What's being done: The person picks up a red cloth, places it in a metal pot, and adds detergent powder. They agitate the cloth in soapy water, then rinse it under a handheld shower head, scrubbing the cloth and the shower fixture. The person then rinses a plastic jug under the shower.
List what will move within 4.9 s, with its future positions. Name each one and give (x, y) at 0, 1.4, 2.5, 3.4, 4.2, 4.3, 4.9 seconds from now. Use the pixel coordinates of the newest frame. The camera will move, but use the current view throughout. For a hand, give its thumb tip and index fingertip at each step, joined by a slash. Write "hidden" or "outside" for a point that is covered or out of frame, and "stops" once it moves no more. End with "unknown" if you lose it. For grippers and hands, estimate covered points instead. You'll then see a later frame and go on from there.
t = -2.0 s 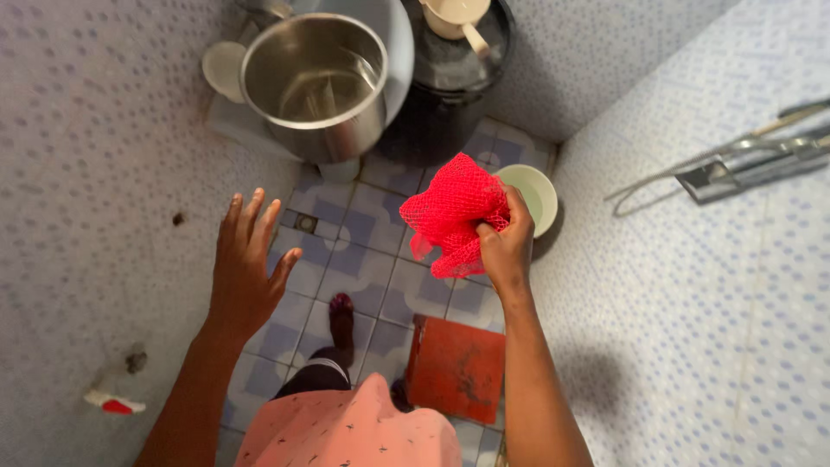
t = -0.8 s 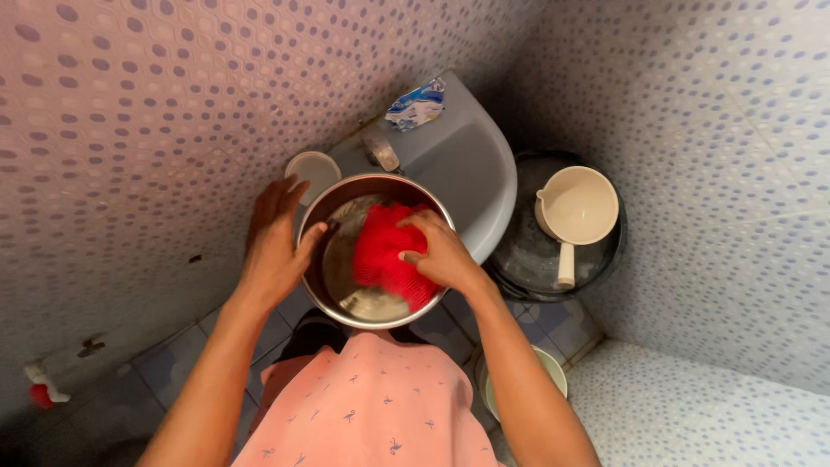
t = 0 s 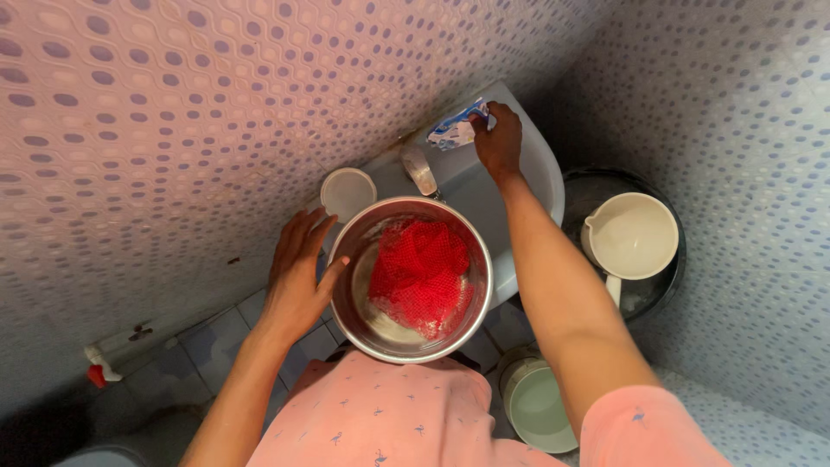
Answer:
Klin detergent packet: (458, 126) (442, 292) (496, 261) (487, 250) (485, 247) (488, 244) (443, 254)
left hand: (346, 258)/(332, 215) (428, 292)/(434, 293) (370, 302)/(357, 259) (393, 330)/(377, 278) (393, 328)/(373, 275) (392, 328)/(372, 276) (389, 327)/(350, 268)
right hand: (473, 114)/(485, 107) (486, 270)/(477, 248) (510, 287)/(496, 273) (495, 276)/(487, 267) (497, 268)/(487, 260) (501, 267)/(494, 255) (463, 265)/(458, 258)

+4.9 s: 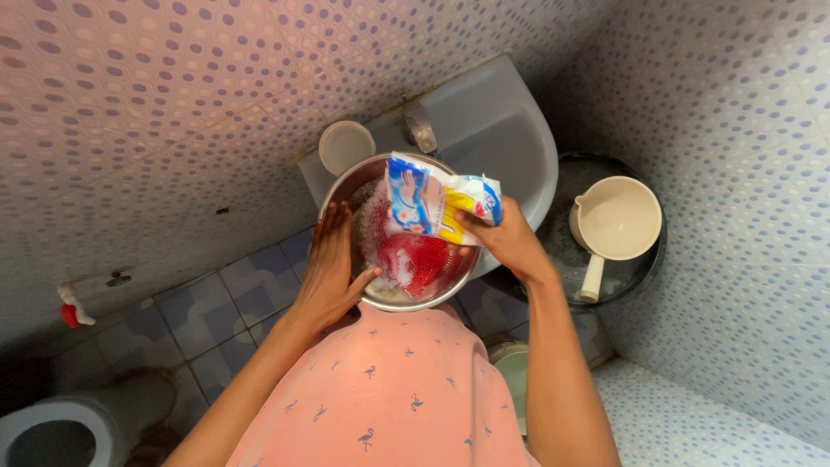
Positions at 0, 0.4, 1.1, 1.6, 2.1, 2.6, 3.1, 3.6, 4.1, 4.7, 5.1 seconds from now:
Klin detergent packet: (440, 201) (485, 224) (451, 209) (491, 221) (440, 196) (497, 226) (403, 204) (507, 221) (503, 217) (501, 104) (484, 80)
left hand: (380, 270)/(347, 208) (379, 270)/(350, 208) (355, 260)/(328, 206) (359, 261)/(337, 206) (358, 261)/(332, 206) (356, 259)/(331, 205) (348, 247)/(328, 199) (364, 238)/(350, 190) (484, 209)/(478, 209) (502, 92)/(493, 90) (418, 152)/(416, 127)
right hand: (459, 210)/(454, 205) (501, 229)/(495, 224) (464, 216)/(460, 209) (505, 229)/(501, 220) (455, 209)/(451, 201) (508, 235)/(502, 229) (420, 214)/(421, 201) (521, 228)/(517, 214) (511, 228)/(502, 200) (536, 174)/(534, 162) (475, 196)/(470, 186)

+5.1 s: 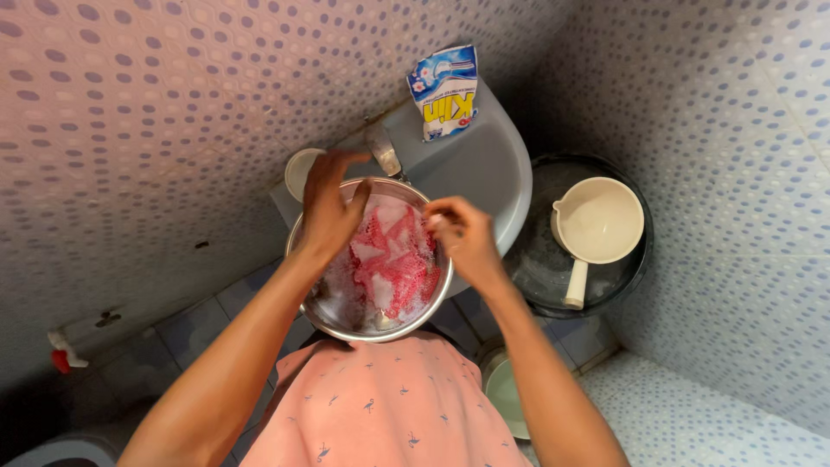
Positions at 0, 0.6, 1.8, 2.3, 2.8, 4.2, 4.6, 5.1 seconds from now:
red mesh cloth: (393, 262) (368, 272) (333, 260) (346, 261) (346, 261) (368, 264) (354, 281) (349, 257)
small white plastic cup: (302, 173) (302, 173) (313, 175) (265, 195) (245, 203) (285, 197) stops
left hand: (367, 184)/(362, 160) (298, 257)/(292, 232) (302, 198)/(293, 202) (255, 216)/(253, 219) (239, 227)/(239, 231) (280, 220)/(276, 226) (266, 228)/(260, 225) (276, 248)/(278, 248)
right hand: (433, 221)/(428, 211) (382, 264)/(374, 253) (354, 244)/(364, 238) (365, 186)/(382, 186) (295, 283)/(304, 284) (371, 256)/(374, 242) (381, 293)/(357, 271) (352, 258)/(371, 247)

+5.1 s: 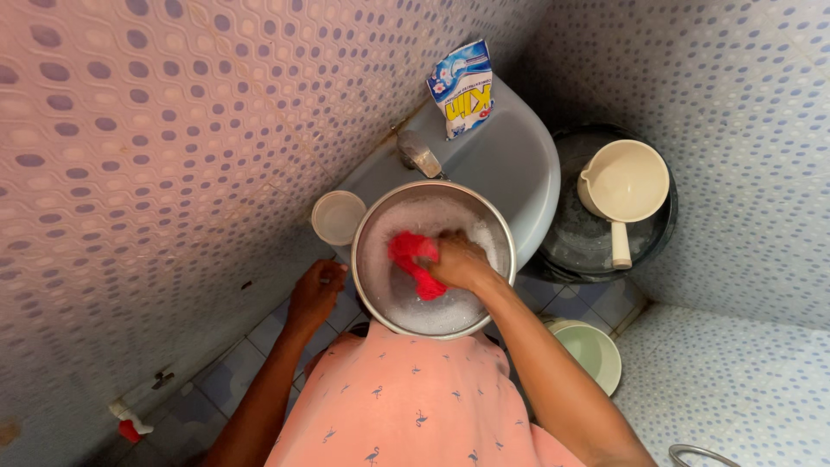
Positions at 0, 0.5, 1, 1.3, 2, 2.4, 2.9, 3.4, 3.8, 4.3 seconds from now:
red mesh cloth: (416, 262) (413, 280) (460, 258) (452, 256) (433, 269) stops
cream plastic bucket: (584, 358) (584, 358) (584, 358) (584, 358) (584, 358) (584, 358) (584, 358) (582, 369) (577, 363) (488, 340)
left hand: (345, 268)/(341, 269) (383, 282)/(370, 268) (318, 268)/(316, 254) (318, 261)/(320, 245) (570, 367)/(578, 355) (615, 418)/(613, 408) (553, 357)/(548, 345) (553, 338)/(554, 329) (545, 331)/(553, 321) (447, 324)/(449, 314)
right hand: (420, 262)/(432, 248) (426, 278)/(421, 262) (429, 287)/(426, 280) (411, 275)/(408, 269) (521, 404)/(518, 393) (541, 460)/(533, 465) (603, 428)/(596, 425) (598, 401)/(599, 404) (593, 396)/(600, 392) (520, 364)/(525, 356)

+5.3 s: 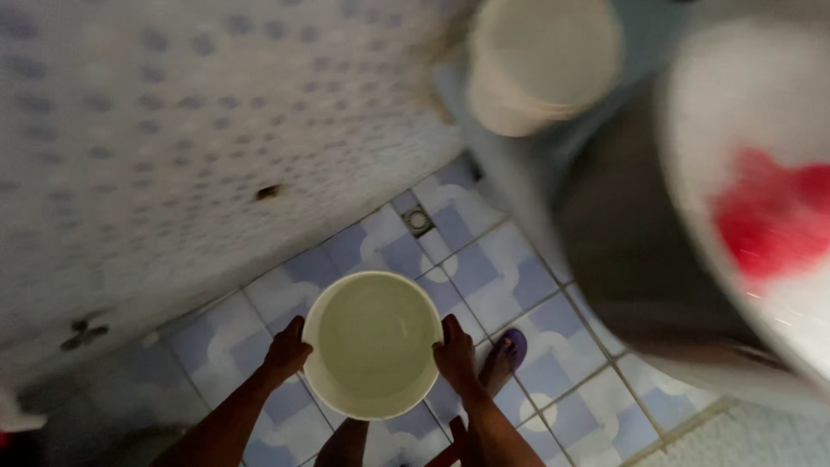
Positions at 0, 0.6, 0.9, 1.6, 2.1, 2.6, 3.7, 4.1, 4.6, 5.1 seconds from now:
cream plastic bucket: (372, 344) (326, 329) stops
left hand: (308, 347)/(307, 332) (271, 352)/(270, 337) (268, 353)/(267, 341) (291, 362)/(258, 317) (455, 432)/(443, 340) outside outside outside unknown
right hand: (440, 344)/(444, 333) (386, 311)/(386, 301) (379, 310)/(381, 299) (409, 329)/(424, 277) outside/(694, 425) outside unknown

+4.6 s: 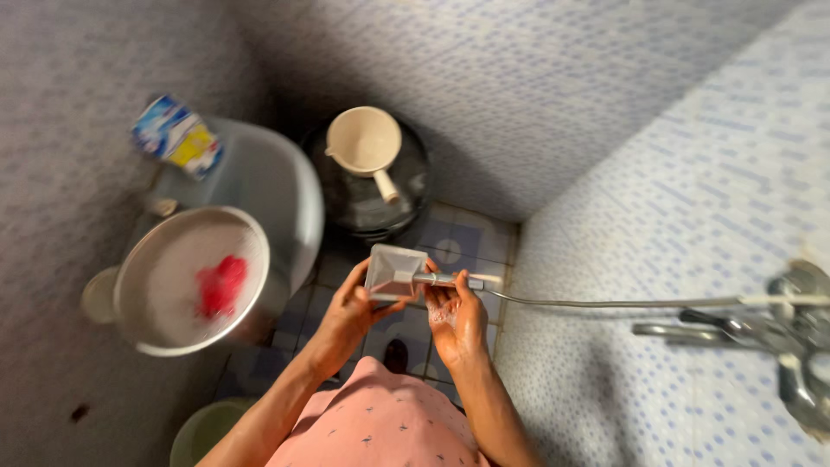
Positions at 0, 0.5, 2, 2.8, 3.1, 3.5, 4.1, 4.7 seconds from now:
red mesh cloth: (222, 285) (222, 285) (188, 274) (214, 293) (193, 288) (205, 295) (220, 304) (196, 272)
chrome handheld shower head: (405, 275) (288, 312) (224, 352) (189, 357) (190, 355) (173, 361) (167, 363) (192, 362)
left hand: (365, 290)/(386, 260) (274, 303)/(298, 273) (210, 333)/(259, 332) (172, 345)/(225, 336) (171, 343)/(226, 335) (152, 351)/(213, 337) (148, 353)/(206, 342) (177, 345)/(235, 341)
right hand: (467, 270)/(445, 270) (345, 321)/(351, 351) (172, 281)/(192, 278) (222, 296)/(227, 287) (184, 278)/(206, 262) (226, 315)/(202, 303) (215, 291)/(196, 277) (191, 269)/(178, 239)

